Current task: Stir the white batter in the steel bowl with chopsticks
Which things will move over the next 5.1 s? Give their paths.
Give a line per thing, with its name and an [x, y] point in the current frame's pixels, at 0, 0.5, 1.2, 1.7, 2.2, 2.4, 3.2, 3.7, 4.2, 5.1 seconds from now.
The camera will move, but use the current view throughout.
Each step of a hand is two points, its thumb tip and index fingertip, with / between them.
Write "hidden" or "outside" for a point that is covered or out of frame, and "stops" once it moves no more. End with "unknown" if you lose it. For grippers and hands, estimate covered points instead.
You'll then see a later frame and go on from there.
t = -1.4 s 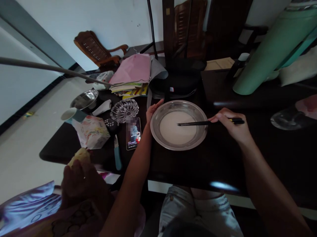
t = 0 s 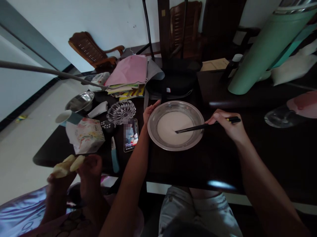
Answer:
pair of black chopsticks: [208, 125] [202, 123] [205, 122] [202, 127] [206, 122] [200, 126] [206, 122] [201, 127] [205, 122] [200, 126]

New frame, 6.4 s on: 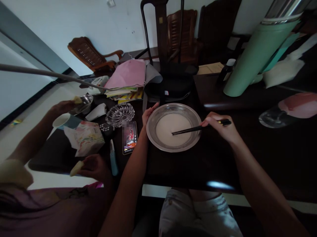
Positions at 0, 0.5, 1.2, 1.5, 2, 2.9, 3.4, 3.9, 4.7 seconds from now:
left hand: [151, 108]/[158, 103] [151, 108]/[158, 103] [152, 108]/[158, 103] [152, 108]/[158, 103] [150, 110]/[156, 105] [146, 116]/[151, 110] [150, 111]/[157, 106] [152, 109]/[160, 105] [153, 109]/[160, 106]

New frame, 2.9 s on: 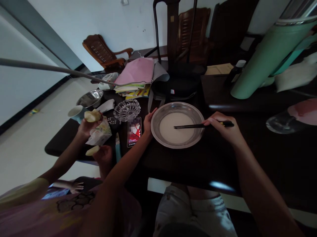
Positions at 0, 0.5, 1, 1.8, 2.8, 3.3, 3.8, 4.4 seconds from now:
left hand: [151, 113]/[157, 107] [155, 108]/[163, 104] [157, 106]/[165, 103] stops

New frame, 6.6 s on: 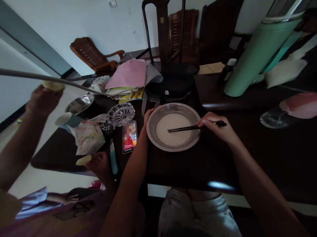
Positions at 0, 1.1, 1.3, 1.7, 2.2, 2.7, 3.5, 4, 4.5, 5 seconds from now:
pair of black chopsticks: [197, 127] [197, 125] [196, 127] [196, 127] [205, 124] [196, 128] [203, 124] [196, 127] [203, 123] [197, 127]

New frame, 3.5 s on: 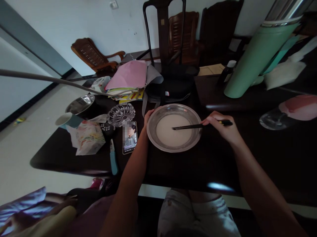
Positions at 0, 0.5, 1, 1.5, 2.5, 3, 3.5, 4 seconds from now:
pair of black chopsticks: [203, 126] [196, 129] [203, 125] [197, 129] [198, 129] [202, 125] [200, 128] [201, 124]

